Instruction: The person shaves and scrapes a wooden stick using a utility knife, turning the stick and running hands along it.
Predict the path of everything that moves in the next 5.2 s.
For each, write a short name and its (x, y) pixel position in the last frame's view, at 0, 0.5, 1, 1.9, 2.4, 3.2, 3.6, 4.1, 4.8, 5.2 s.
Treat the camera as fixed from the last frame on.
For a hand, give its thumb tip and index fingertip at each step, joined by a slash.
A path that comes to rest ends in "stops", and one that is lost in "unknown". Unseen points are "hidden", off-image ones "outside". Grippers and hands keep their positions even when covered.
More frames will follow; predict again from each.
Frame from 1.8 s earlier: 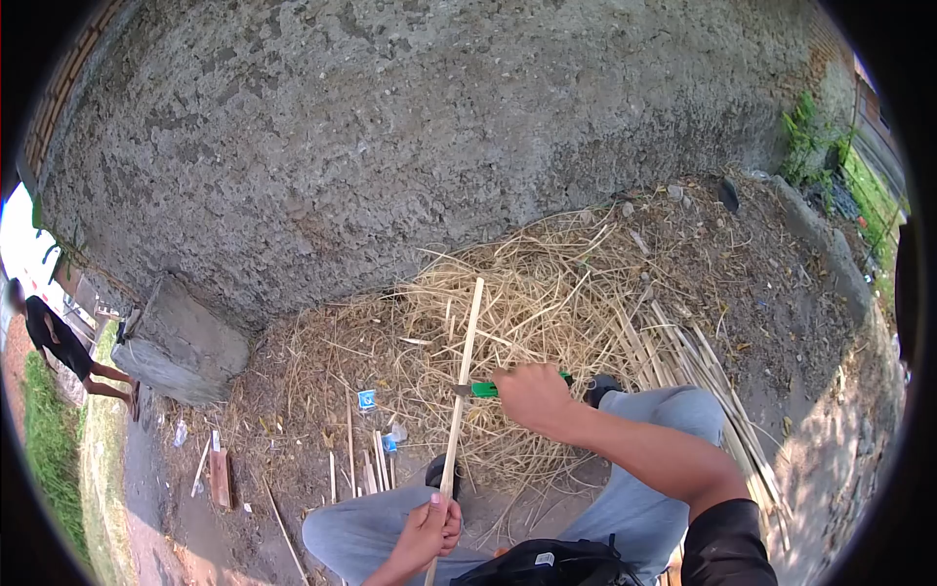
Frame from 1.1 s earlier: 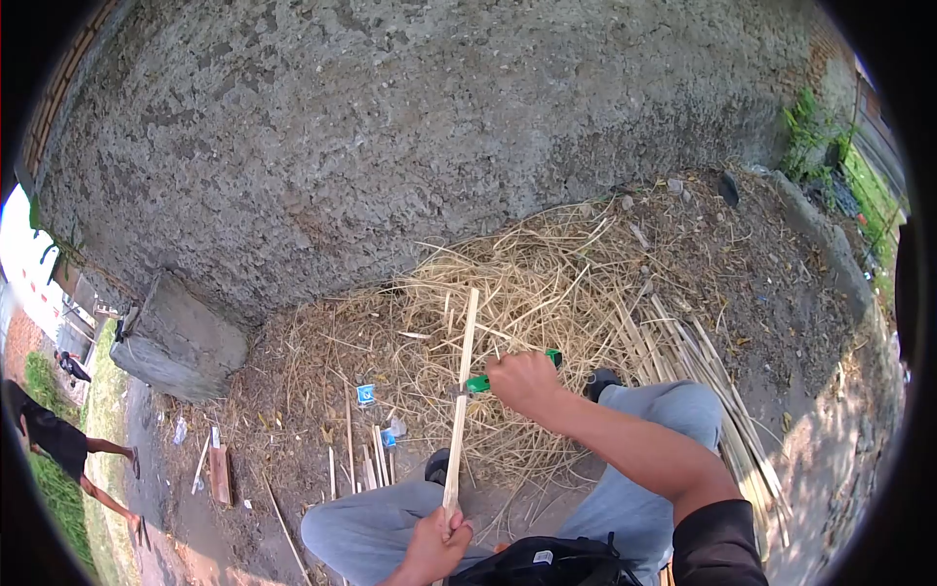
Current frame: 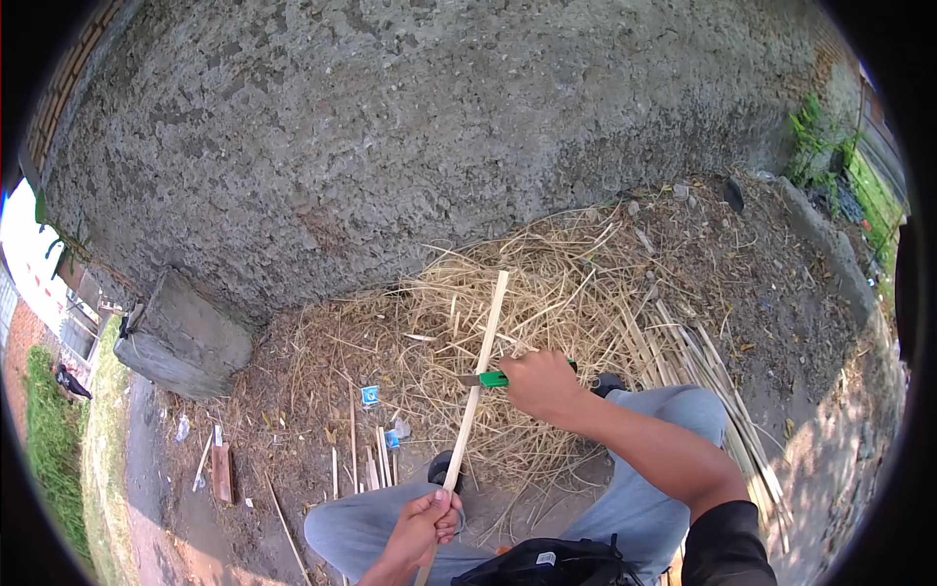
long flat wooden stick: (466, 426) (468, 418) (493, 440) (460, 426) (478, 439) (460, 437) (473, 440) (473, 437) (454, 437) (452, 432)
green utility knife: (512, 377) (513, 377) (573, 318) (503, 413) (527, 359) (523, 336) (519, 350) (514, 364) (498, 416) (497, 405)
left hand: (444, 490)/(457, 507) (480, 494)/(462, 509) (462, 552)/(456, 551) (469, 491)/(454, 501) (473, 523)/(462, 530) (442, 507)/(460, 516) (450, 504)/(470, 511) (449, 496)/(467, 504) (440, 477)/(456, 500) (443, 456)/(460, 480)
right hand: (514, 377)/(513, 373) (514, 378)/(514, 374) (570, 322)/(572, 323) (500, 416)/(504, 411) (530, 360)/(531, 360) (527, 346)/(531, 344) (525, 357)/(522, 349) (520, 369)/(517, 361) (494, 418)/(501, 413) (503, 402)/(503, 394)

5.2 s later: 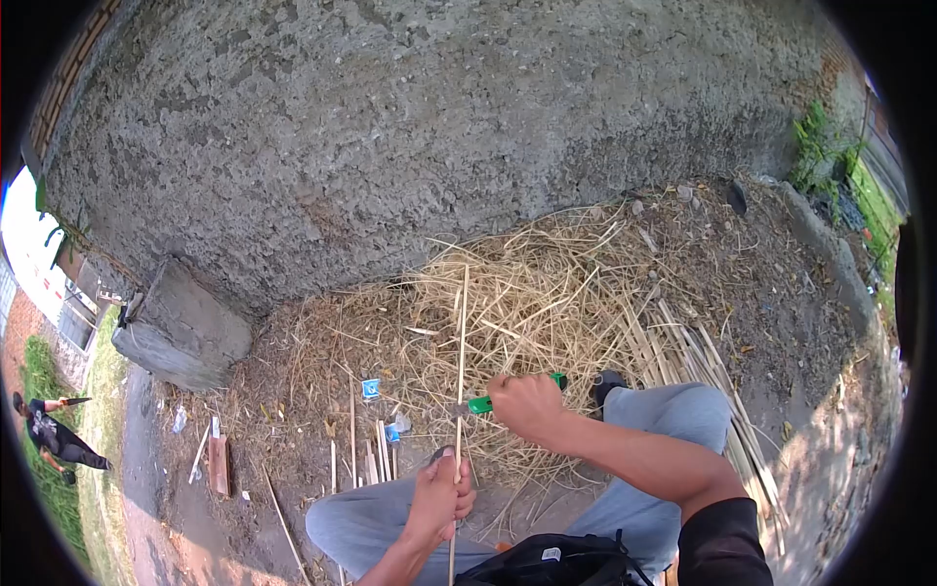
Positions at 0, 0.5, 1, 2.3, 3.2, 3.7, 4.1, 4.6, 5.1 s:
long flat wooden stick: (460, 425) (456, 437) (473, 435) (477, 423) (484, 405) (480, 360) (458, 330) (433, 339) (430, 342)
green utility knife: (505, 398) (509, 385) (519, 368) (521, 371) (613, 261) (622, 273) (603, 277) (597, 284) (571, 312)
left hand: (451, 450)/(467, 474) (444, 466)/(456, 489) (457, 466)/(470, 490) (466, 464)/(478, 493) (457, 452)/(463, 476) (450, 383)/(436, 385) (419, 367)/(403, 349) (408, 367)/(390, 355) (426, 362)/(407, 349)
right hand: (510, 396)/(511, 388) (508, 388)/(512, 387) (514, 368)/(521, 368) (525, 367)/(526, 361) (597, 284)/(614, 287) (587, 257)/(580, 271) (561, 262)/(558, 272) (563, 259)/(565, 268) (554, 283)/(539, 289)

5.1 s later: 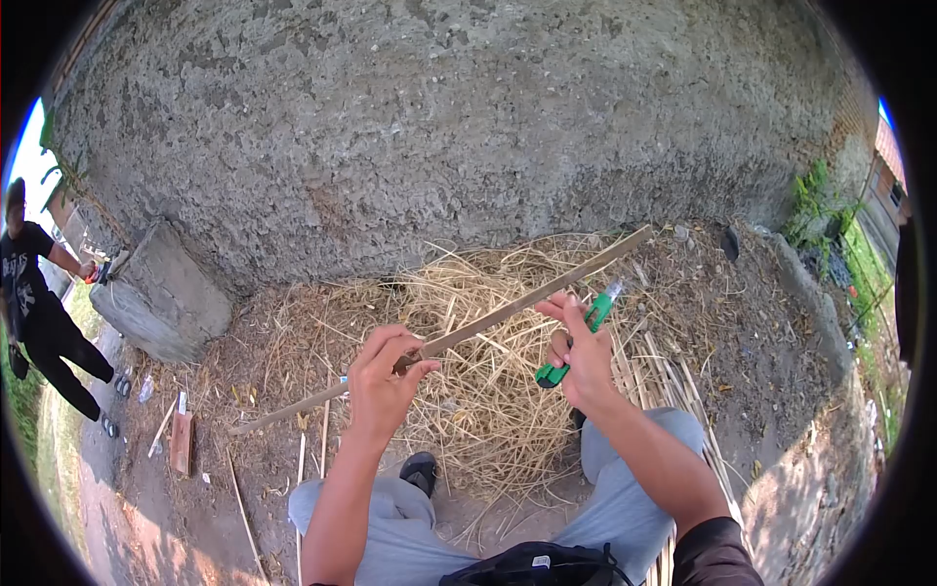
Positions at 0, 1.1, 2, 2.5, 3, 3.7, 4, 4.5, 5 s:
long flat wooden stick: (444, 343) (473, 360) (473, 369) (462, 370) (447, 379) (457, 365) (487, 305) (489, 306) (472, 322)
green utility knife: (584, 330) (555, 347) (559, 357) (555, 355) (545, 363) (562, 352) (591, 329) (606, 321) (589, 330)
left hand: (436, 363)/(420, 347) (472, 381)/(458, 361) (478, 375)/(466, 368) (470, 373)/(459, 373) (470, 379)/(456, 369) (472, 382)/(472, 353) (457, 379)/(428, 338) (455, 376)/(441, 356) (428, 351)/(437, 350)
right hand: (573, 300)/(555, 304) (529, 329)/(517, 331) (536, 328)/(532, 337) (526, 331)/(521, 341) (524, 335)/(517, 352) (532, 329)/(534, 340) (573, 295)/(569, 302) (586, 287)/(582, 296) (568, 297)/(566, 305)

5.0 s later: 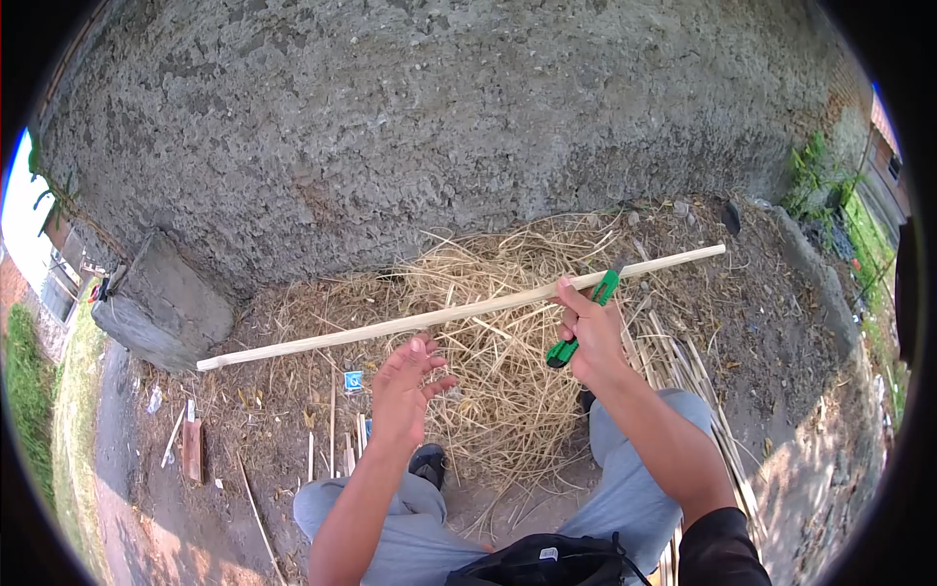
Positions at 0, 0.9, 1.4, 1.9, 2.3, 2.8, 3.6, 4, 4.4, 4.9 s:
long flat wooden stick: (466, 311) (454, 333) (460, 343) (457, 341) (455, 343) (457, 343) (456, 317) (488, 274) (476, 293) (469, 302)
green utility knife: (589, 314) (583, 315) (577, 319) (575, 319) (573, 322) (574, 322) (601, 306) (658, 277) stops
left hand: (422, 344)/(431, 342) (398, 340)/(408, 341) (412, 350)/(425, 346) (399, 350)/(416, 348) (400, 350)/(416, 351) (402, 349)/(415, 356) (420, 346)/(440, 340) (364, 326)/(362, 309) (352, 331)/(353, 314) (354, 337)/(360, 327)
right hand: (564, 280)/(563, 288) (562, 283)/(553, 294) (557, 283)/(548, 301) (551, 280)/(542, 303) (555, 280)/(544, 304) (569, 276)/(550, 303) (593, 266)/(584, 274) (657, 235)/(649, 242) (654, 231)/(643, 237) (652, 228)/(644, 242)

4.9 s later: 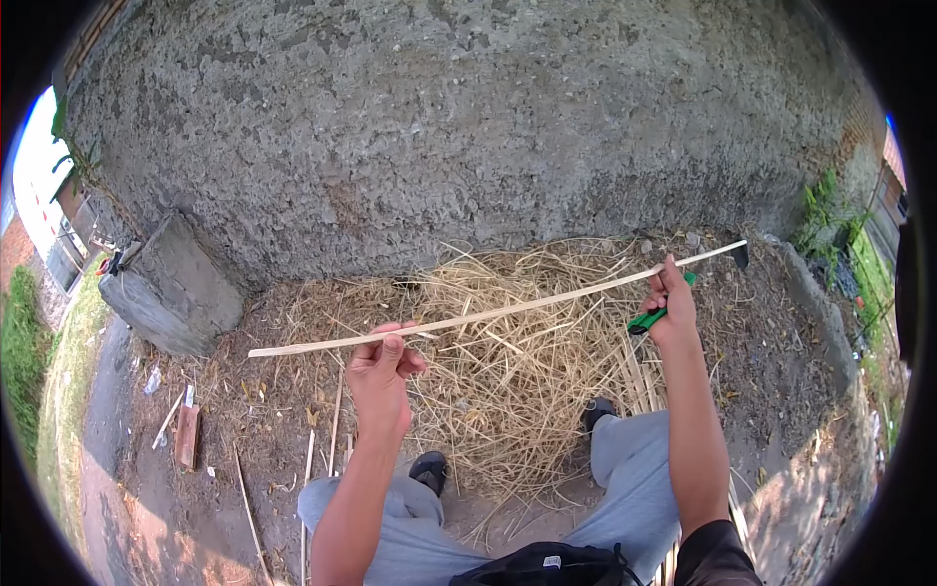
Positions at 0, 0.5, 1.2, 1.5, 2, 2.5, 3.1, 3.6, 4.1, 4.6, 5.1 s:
long flat wooden stick: (501, 311) (512, 310) (515, 312) (515, 312) (520, 309) (523, 308) (521, 312) (522, 284) (536, 317) (544, 298) (546, 296)
green utility knife: (666, 302) (663, 302) (664, 304) (663, 305) (659, 305) (657, 307) (657, 307) (680, 300) (676, 299) (677, 298) (691, 296)
left hand: (390, 334)/(395, 325) (392, 328)/(397, 337) (396, 328)/(399, 339) (393, 329)/(399, 339) (385, 328)/(393, 340) (384, 330)/(394, 339) (388, 337)/(394, 335) (374, 335)/(275, 334) (408, 359)/(396, 351) (390, 344)/(360, 315) (357, 336)/(324, 314)
right hand: (670, 256)/(662, 268) (670, 253)/(665, 272) (671, 256)/(664, 273) (671, 257)/(662, 275) (661, 256)/(657, 276) (658, 258)/(653, 274) (656, 266)/(649, 269) (691, 268)/(684, 269) (693, 262)/(684, 263) (692, 263)/(684, 265) (706, 263)/(697, 265)

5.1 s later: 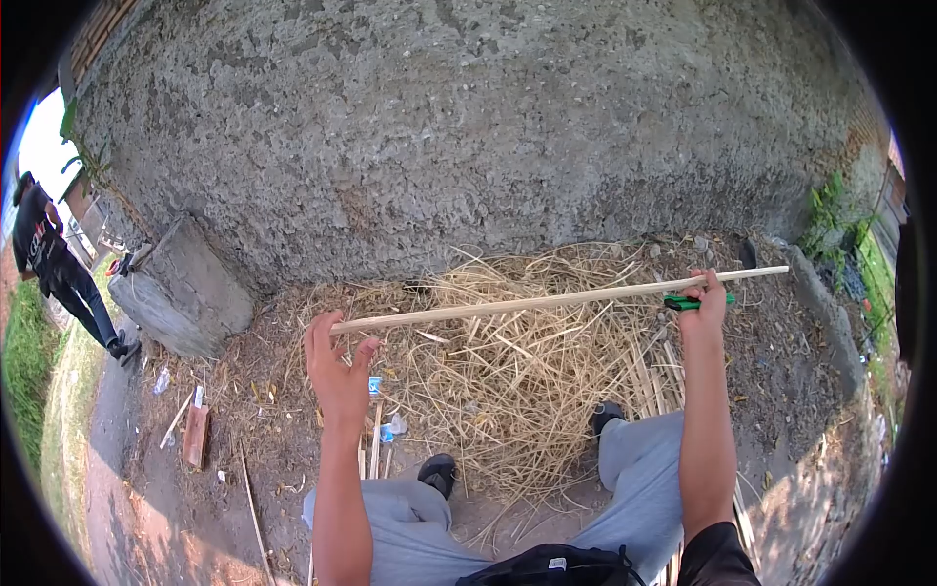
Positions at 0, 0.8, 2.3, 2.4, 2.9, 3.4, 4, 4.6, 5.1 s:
long flat wooden stick: (556, 300) (563, 302) (565, 302) (564, 302) (560, 308) (506, 287) (385, 324) (440, 269) (499, 370)
green utility knife: (698, 300) (707, 307) (701, 308) (700, 307) (700, 301) (645, 321) (546, 372) (582, 335) (563, 364)
left hand: (371, 339)/(338, 317) (342, 324)/(350, 321) (345, 330)/(352, 327) (344, 332)/(352, 330) (329, 331)/(334, 328) (477, 357)/(461, 330) (394, 318)/(401, 311) (422, 287)/(424, 274) (517, 371)/(512, 358)
right hand: (713, 267)/(704, 269) (725, 271)/(716, 276) (723, 282)/(711, 272) (722, 282)/(711, 272) (709, 262)/(698, 263) (654, 286)/(648, 294) (515, 366)/(513, 380) (542, 329)/(542, 333) (527, 351)/(526, 355)

